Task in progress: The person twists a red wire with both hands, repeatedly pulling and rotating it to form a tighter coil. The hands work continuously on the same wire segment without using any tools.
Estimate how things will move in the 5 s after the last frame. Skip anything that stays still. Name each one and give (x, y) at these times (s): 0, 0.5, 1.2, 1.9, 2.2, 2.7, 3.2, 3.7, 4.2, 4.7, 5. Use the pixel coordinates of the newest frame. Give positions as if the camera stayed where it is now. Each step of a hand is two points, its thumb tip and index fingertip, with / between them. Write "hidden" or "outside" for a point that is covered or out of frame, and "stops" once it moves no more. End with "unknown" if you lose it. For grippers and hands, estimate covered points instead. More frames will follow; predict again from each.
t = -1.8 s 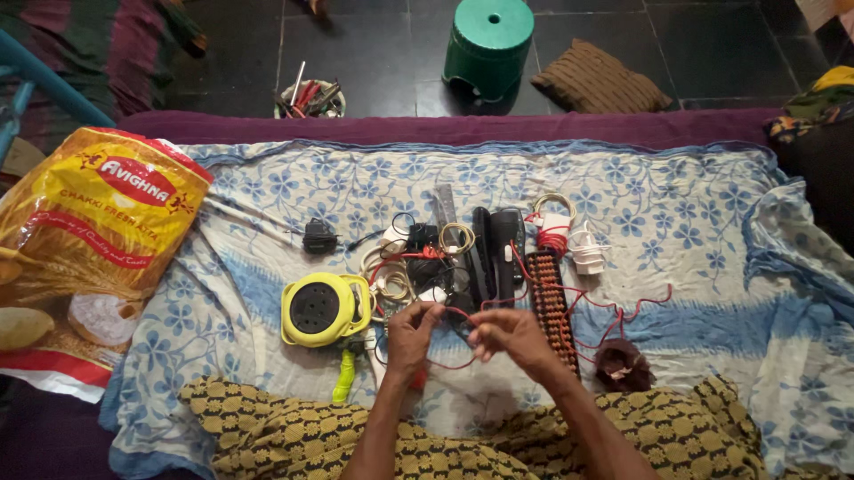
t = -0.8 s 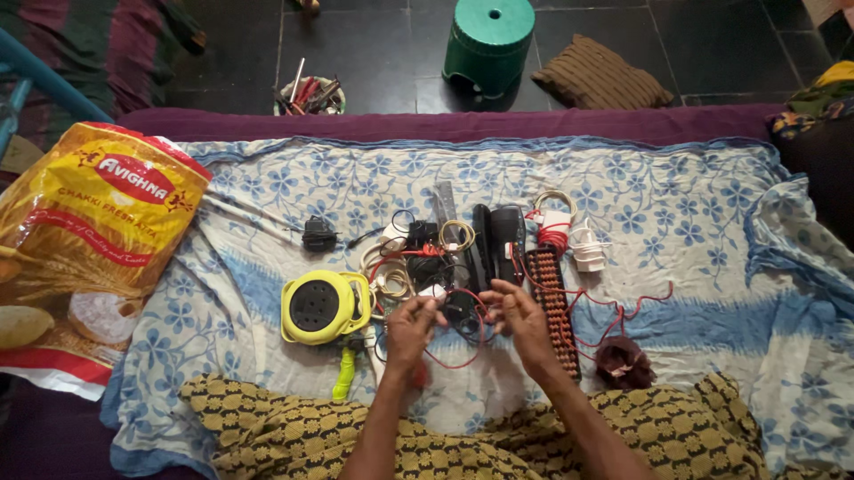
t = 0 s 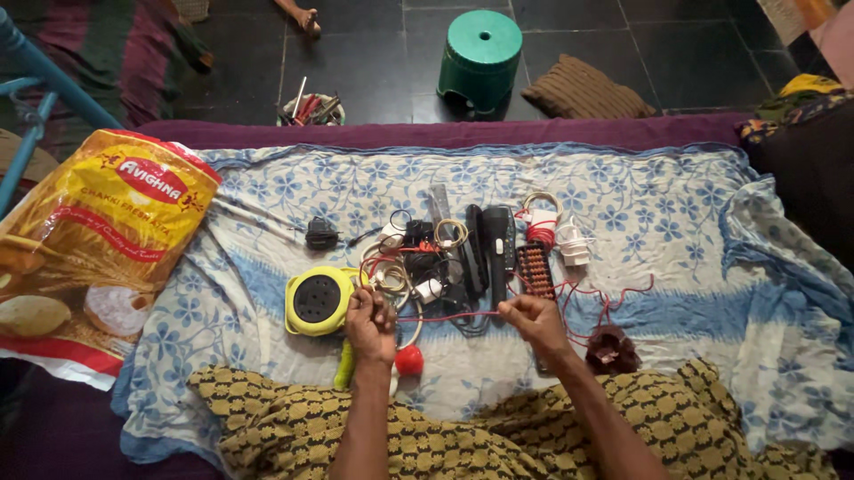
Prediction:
thin red wire: (451, 316) (452, 319) (458, 312) (454, 343) (458, 357) (472, 378) (471, 380) (471, 381) (470, 384) (472, 379) (469, 375)
left hand: (360, 290)/(368, 290) (375, 289)/(373, 287) (338, 293)/(343, 293) (365, 286)/(370, 285) (394, 292)/(402, 293) (448, 307)/(453, 309) (461, 316)/(463, 314) (471, 327)/(469, 326) (476, 333)/(477, 331) (465, 320)/(465, 317) (460, 316)/(463, 313)
right hand: (503, 306)/(501, 315) (502, 321)/(507, 322) (531, 309)/(526, 312) (508, 342)/(505, 300) (500, 331)/(504, 298) (494, 336)/(480, 330) (498, 337)/(483, 327) (488, 357)/(480, 353) (489, 338)/(477, 336) (491, 339)/(480, 341) (495, 335)/(486, 337)

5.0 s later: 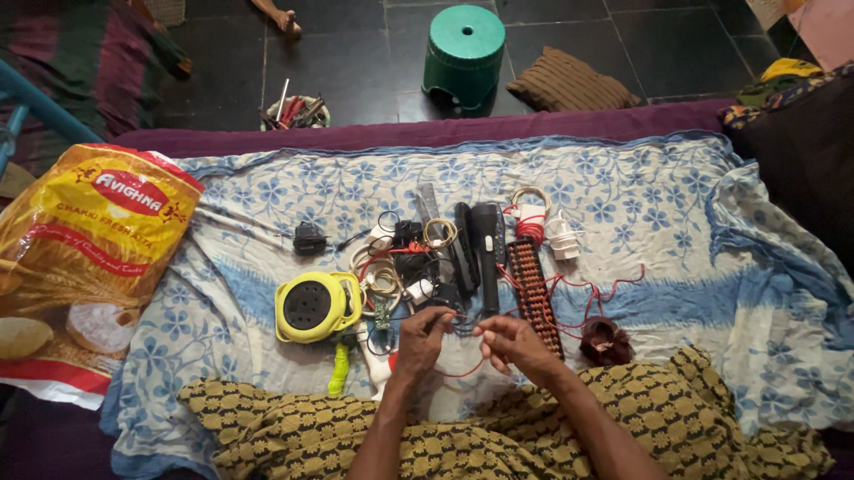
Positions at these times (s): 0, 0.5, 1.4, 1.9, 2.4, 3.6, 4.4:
thin red wire: (462, 375) (462, 378) (462, 374) (464, 364) (467, 368) (495, 353) (479, 352)
right hand: (486, 334)/(477, 336) (485, 329)/(478, 313) (485, 342)/(469, 338) (474, 356)/(464, 360) (495, 331)/(479, 334) (527, 300)/(516, 280) (515, 305)/(509, 286)

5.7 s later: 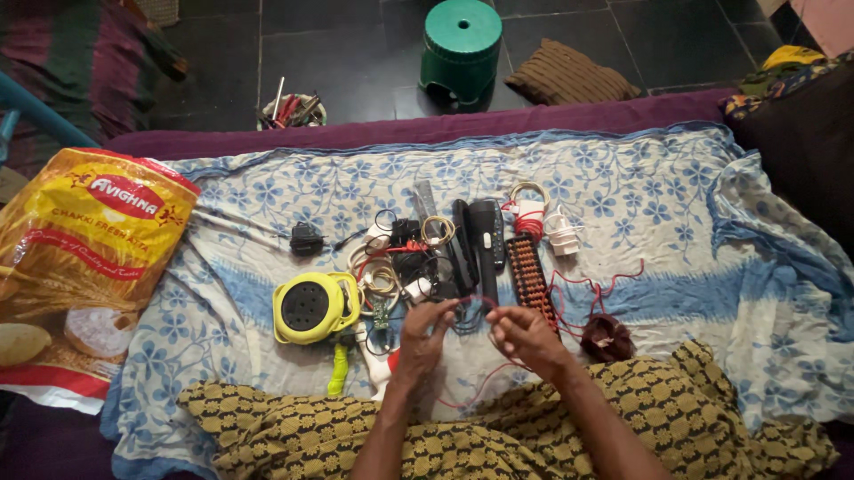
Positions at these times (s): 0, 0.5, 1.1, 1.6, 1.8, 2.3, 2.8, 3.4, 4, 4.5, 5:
thin red wire: (494, 371) (489, 368) (489, 370) (483, 373) (482, 372) (481, 379) (472, 332) (473, 330) (475, 364) (467, 365) (474, 369)
left hand: (452, 316)/(455, 302) (446, 313)/(449, 302) (477, 340)/(476, 315) (463, 323)/(470, 322) (462, 320)/(471, 322) (467, 334)/(471, 324) (460, 325)/(465, 323) (462, 323)/(466, 328) (460, 318)/(464, 317) (440, 306)/(449, 307) (458, 325)/(464, 313)
right hand: (500, 321)/(489, 320) (504, 313)/(497, 299) (478, 329)/(483, 326) (479, 327)/(479, 307) (479, 324)/(473, 317) (494, 309)/(497, 299) (478, 327)/(478, 324) (479, 330)/(474, 326) (485, 319)/(482, 318) (476, 330)/(473, 324) (476, 330)/(471, 315)

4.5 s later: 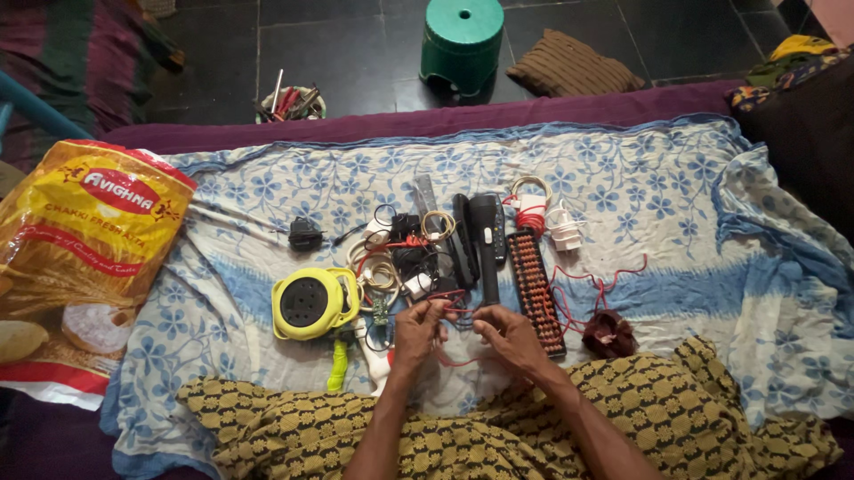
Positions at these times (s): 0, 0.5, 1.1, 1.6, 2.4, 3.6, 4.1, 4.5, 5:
thin red wire: (467, 361) (474, 366) (476, 369) (482, 368) (483, 366) (484, 366) (470, 354) (471, 357) (472, 361)
left hand: (440, 302)/(449, 303) (458, 321)/(464, 309) (455, 313)/(459, 314) (457, 319)/(462, 310) (452, 312)/(464, 308) (456, 315)/(461, 303) (407, 295)/(417, 291) (421, 298)/(425, 291) (426, 301)/(428, 293)
right hand: (476, 327)/(473, 320) (476, 327)/(471, 311) (480, 324)/(477, 326) (508, 297)/(500, 297) (502, 301)/(507, 281) (495, 334)/(474, 292) (519, 295)/(510, 313) (533, 286)/(518, 294) (553, 287)/(537, 265)

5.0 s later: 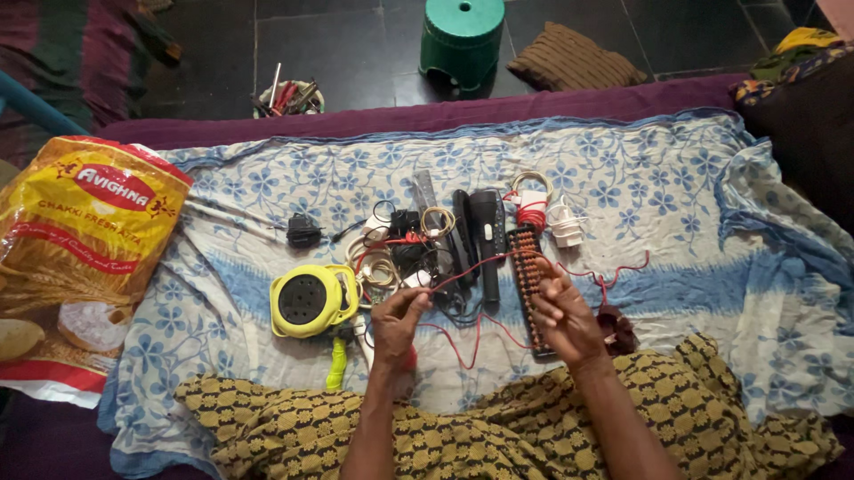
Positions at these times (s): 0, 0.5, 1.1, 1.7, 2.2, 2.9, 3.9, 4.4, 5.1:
thin red wire: (472, 360) (471, 380) stops
left hand: (426, 299)/(428, 291) (456, 317)/(461, 308) (468, 322)/(469, 313) (444, 304)/(453, 316) (451, 306)/(458, 317) (455, 314)/(462, 321) (457, 313)/(466, 317) (458, 313)/(465, 321) (448, 304)/(457, 302)
right hand: (554, 285)/(538, 262) (494, 328)/(473, 306) (479, 334)/(465, 323) (482, 321)/(484, 316) (476, 322)/(478, 316) (487, 314)/(486, 309) (494, 303)/(490, 291) (493, 305)/(491, 289) (492, 306)/(478, 304)

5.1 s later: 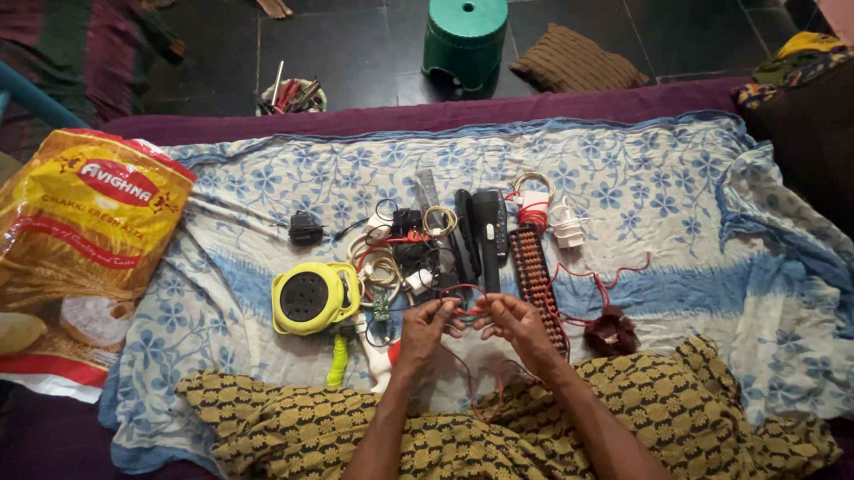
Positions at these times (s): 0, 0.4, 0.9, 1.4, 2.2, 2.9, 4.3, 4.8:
left hand: (450, 303)/(459, 301) (446, 304)/(459, 303) (454, 315)/(457, 308) (464, 326)/(471, 303) (466, 334)/(474, 317) (438, 300)/(443, 305) (460, 311)/(459, 314) (470, 321)/(473, 314)
right hand: (494, 306)/(480, 303) (493, 310)/(486, 300) (510, 297)/(504, 290) (496, 307)/(487, 301) (491, 311)/(482, 310) (490, 313)/(463, 326) (473, 332)/(478, 324) (480, 322)/(478, 313)

